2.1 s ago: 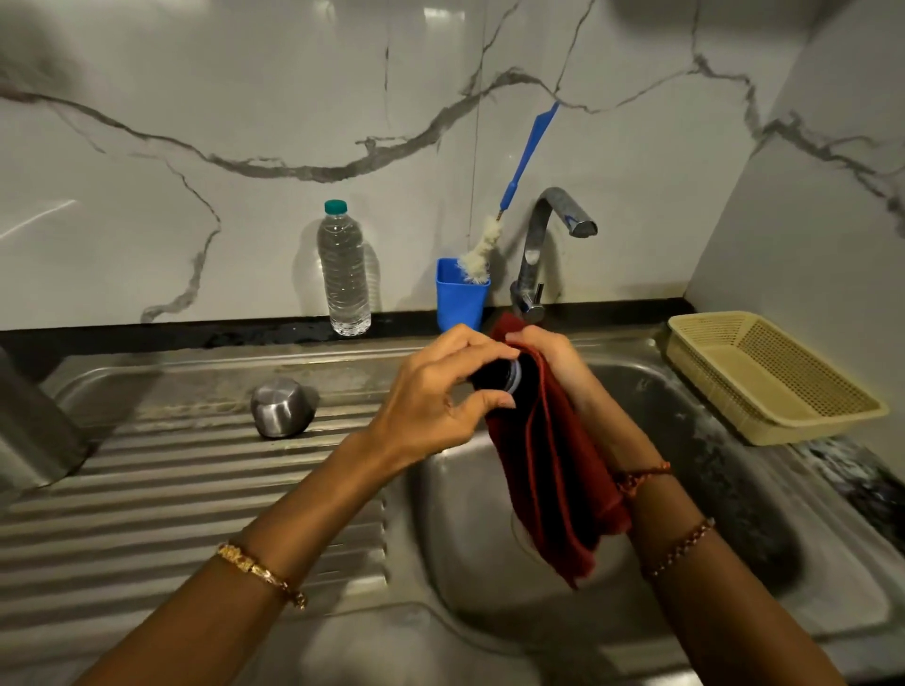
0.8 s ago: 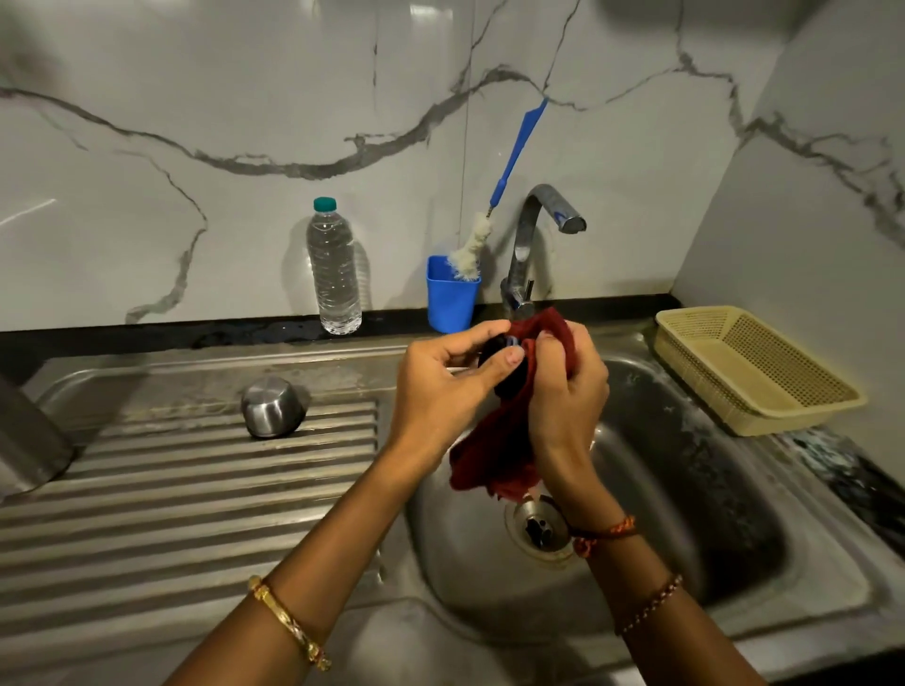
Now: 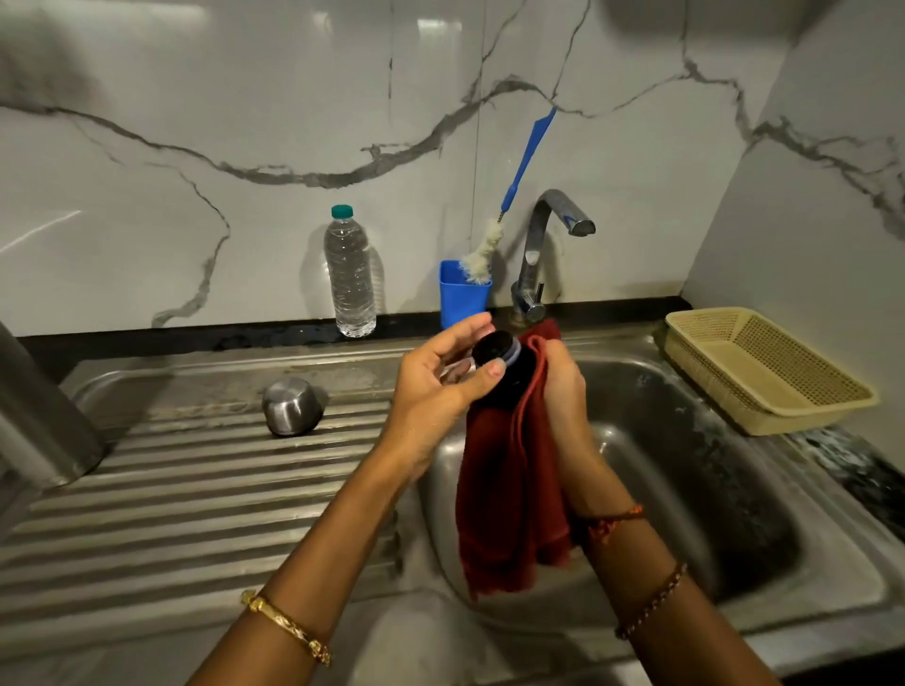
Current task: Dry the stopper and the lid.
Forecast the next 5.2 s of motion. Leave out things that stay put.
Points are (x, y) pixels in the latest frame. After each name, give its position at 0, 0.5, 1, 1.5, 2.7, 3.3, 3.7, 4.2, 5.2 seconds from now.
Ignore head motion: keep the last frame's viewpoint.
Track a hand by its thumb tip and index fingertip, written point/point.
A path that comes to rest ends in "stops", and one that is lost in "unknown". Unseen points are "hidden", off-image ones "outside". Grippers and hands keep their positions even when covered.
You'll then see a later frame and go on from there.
black thermos stopper: (501, 364) (507, 383) (472, 334) (506, 371) (522, 392) (245, 405) (140, 399) (166, 428) (156, 432)
red cloth: (509, 474) (498, 485) (558, 397) (521, 419) (510, 491) (358, 464) (280, 403) (313, 383) (423, 397)
left hand: (503, 368)/(495, 315) (491, 356)/(500, 351) (474, 334)/(474, 313) (523, 390)/(521, 336) (543, 422)/(516, 362) (277, 410)/(246, 369) (166, 434)/(161, 373) (190, 451)/(179, 404) (311, 406)/(279, 380)
right hand: (523, 338)/(506, 346) (518, 365)/(511, 371) (589, 297)/(574, 297) (543, 336)/(514, 311) (559, 363)/(527, 377) (348, 393)/(358, 385) (238, 339)/(247, 324) (310, 320)/(335, 320) (433, 337)/(435, 337)

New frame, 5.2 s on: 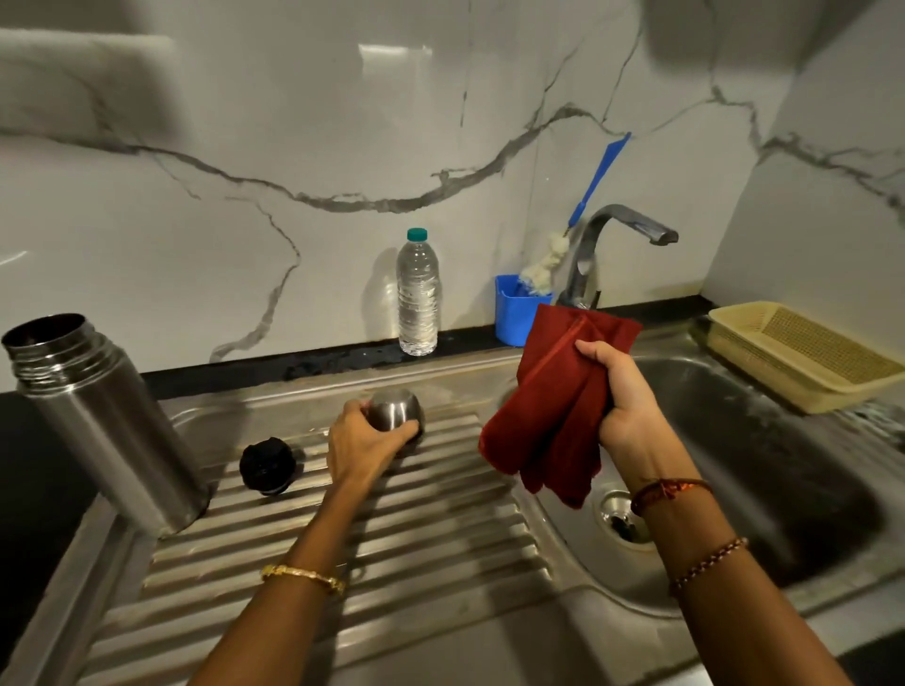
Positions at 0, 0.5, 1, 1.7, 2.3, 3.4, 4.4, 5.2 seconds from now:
steel thermos lid cup: (396, 416) (622, 387) (650, 373) (667, 364) (664, 352) (649, 345) (641, 343) (672, 333)
red cloth: (556, 403) (612, 441) (671, 402) (697, 367) (689, 387) (670, 401) (659, 396) (667, 399)
left hand: (415, 424)/(373, 403) (647, 423)/(621, 332) (636, 371)/(638, 358) (640, 363)/(674, 367) (693, 377)/(662, 346) (632, 340)/(663, 316) (629, 372)/(647, 334) (666, 332)/(680, 308)
right hand: (564, 345)/(557, 346) (638, 348)/(598, 360) (684, 339)/(647, 339) (685, 354)/(685, 307) (674, 295)/(655, 273) (663, 318)/(633, 292) (659, 309)/(633, 311) (684, 295)/(666, 303)

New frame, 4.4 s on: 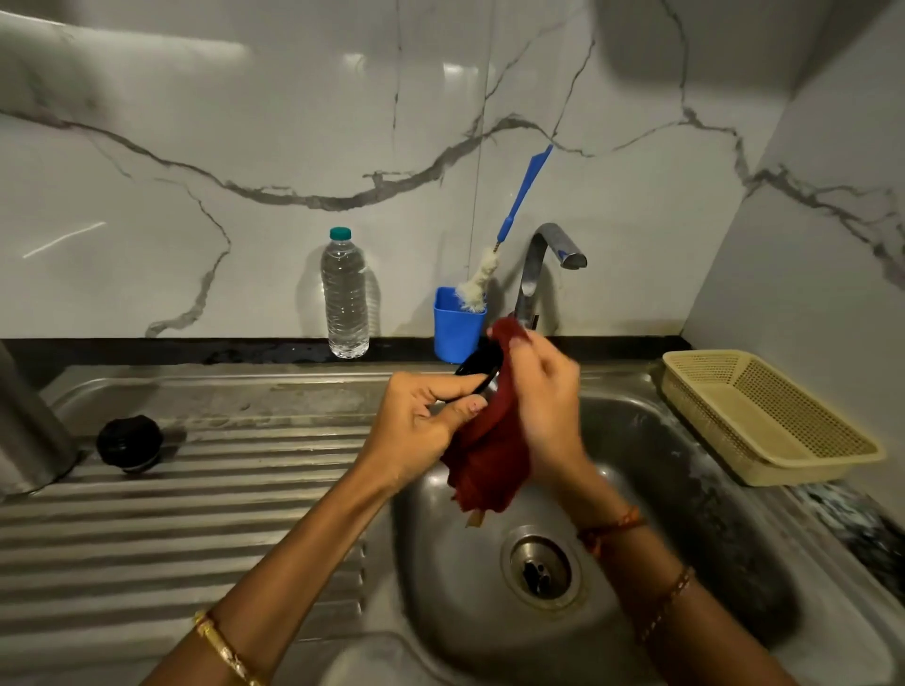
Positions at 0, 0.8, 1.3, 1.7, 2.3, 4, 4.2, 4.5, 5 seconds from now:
steel thermos lid cup: (485, 369) (510, 361) (509, 359) (500, 372) (506, 371) (505, 368) (502, 365) (498, 361) (395, 345)
red cloth: (492, 431) (497, 436) (493, 441) (492, 447) (500, 478) (545, 470) (525, 454) (499, 433) (397, 420)
left hand: (477, 400)/(493, 359) (501, 359)/(519, 334) (488, 376)/(509, 350) (482, 379)/(507, 345) (501, 377)/(509, 348) (471, 381)/(477, 377) unknown
right hand: (503, 332)/(482, 332) (534, 321)/(512, 327) (529, 321)/(511, 322) (528, 324)/(503, 326) (539, 329)/(516, 343) (505, 339)/(491, 341) unknown

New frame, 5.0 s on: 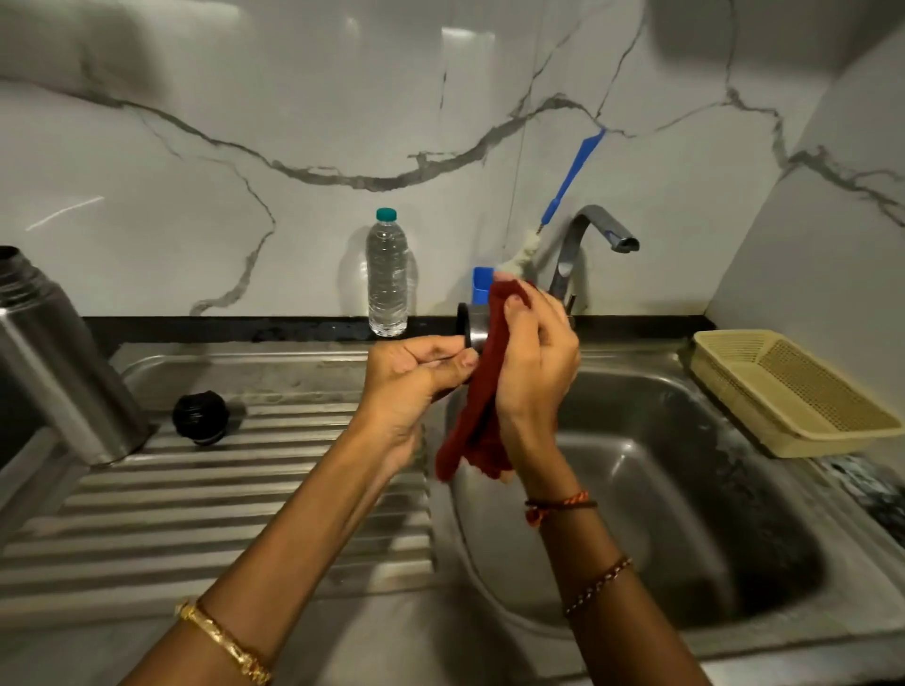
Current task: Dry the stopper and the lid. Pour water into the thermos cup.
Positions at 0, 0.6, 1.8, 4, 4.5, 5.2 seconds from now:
steel thermos lid cup: (478, 327) (355, 366) (299, 410) (292, 425) stops
red cloth: (481, 396) (381, 428) (409, 386) (687, 349) stops
left hand: (471, 360)/(473, 342) (347, 378)/(356, 368) (316, 405)/(280, 389) (459, 438)/(438, 414) (215, 374)/(193, 342) (63, 329)/outside
right hand: (516, 289)/(493, 273) (372, 320)/(356, 338) (400, 300)/(396, 312) (768, 341)/(793, 335) (327, 378)/(334, 354) (18, 399)/(81, 343)

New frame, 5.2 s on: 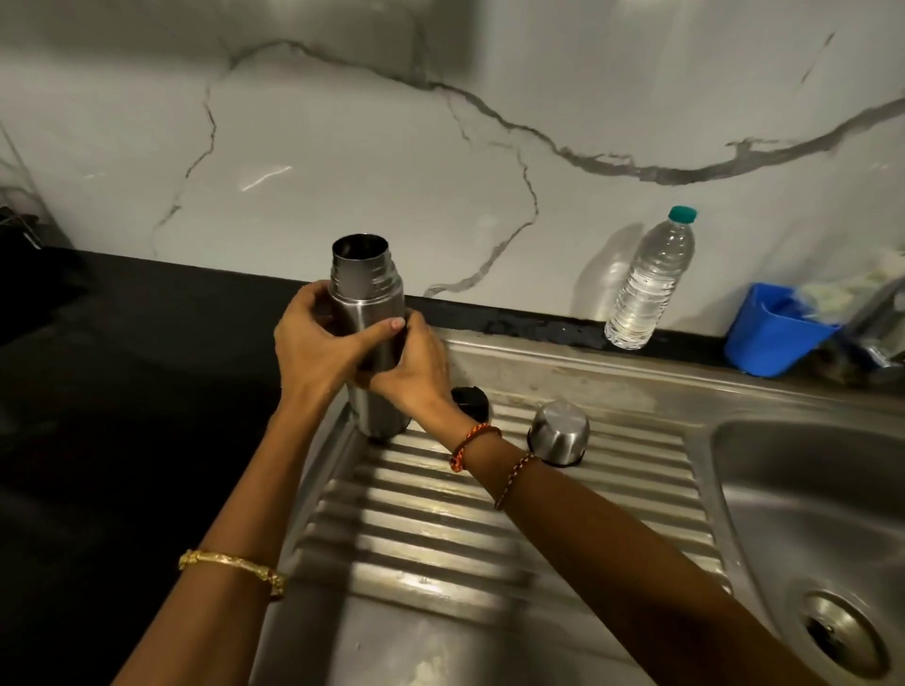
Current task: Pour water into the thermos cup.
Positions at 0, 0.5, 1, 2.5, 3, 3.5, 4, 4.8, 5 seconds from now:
steel thermos body: (372, 337) (621, 391) (629, 423) stops
clear plastic water bottle: (649, 281) (649, 281) (649, 281) (711, 348) outside outside outside outside outside
teal bottle cap: (682, 215) (682, 215) (682, 215) (767, 265) outside outside outside hidden outside
left hand: (401, 317)/(343, 277) (712, 389)/(612, 285) (699, 422)/(635, 338) (719, 431)/(635, 337) outside outside outside outside outside
right hand: (346, 373)/(387, 325) (586, 448)/(618, 353) (605, 476)/(639, 401) (663, 367)/(706, 327) (862, 526)/(857, 450) outside outside outside outside

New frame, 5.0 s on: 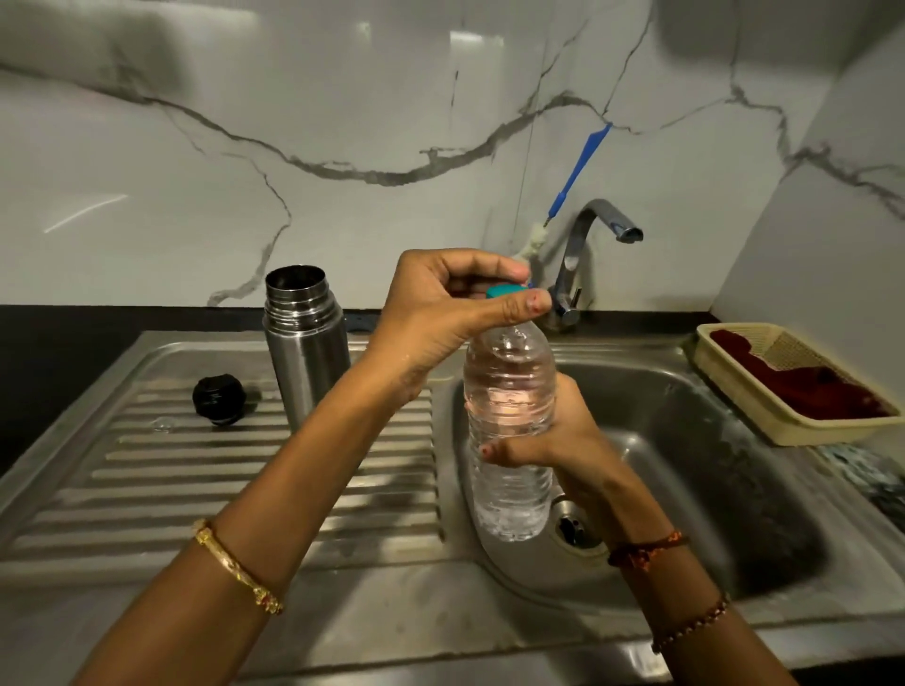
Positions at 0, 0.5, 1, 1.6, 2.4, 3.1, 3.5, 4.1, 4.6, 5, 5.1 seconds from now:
steel thermos body: (310, 361) (310, 361) (310, 361) (310, 361) (316, 378) stops
clear plastic water bottle: (509, 420) (462, 374) (421, 400) (453, 335) (449, 266) (467, 244) (477, 234) (482, 216) (480, 215) (486, 216) (488, 216)
teal bottle cap: (508, 293) (284, 410) (179, 537) (158, 542) hidden hidden hidden hidden hidden hidden hidden
left hand: (539, 306)/(532, 272) (352, 364)/(336, 386) (216, 512)/(207, 502) (293, 303)/(261, 264) (337, 332)/(297, 299) stops
right hand: (482, 455)/(471, 385) (413, 393)/(435, 329) (370, 410)/(406, 353) (402, 351)/(437, 289) (419, 287)/(414, 208) (447, 277)/(434, 200) (454, 266)/(442, 189) (464, 263)/(444, 177) (465, 262)/(441, 174) (471, 260)/(445, 171) (473, 260)/(447, 171)

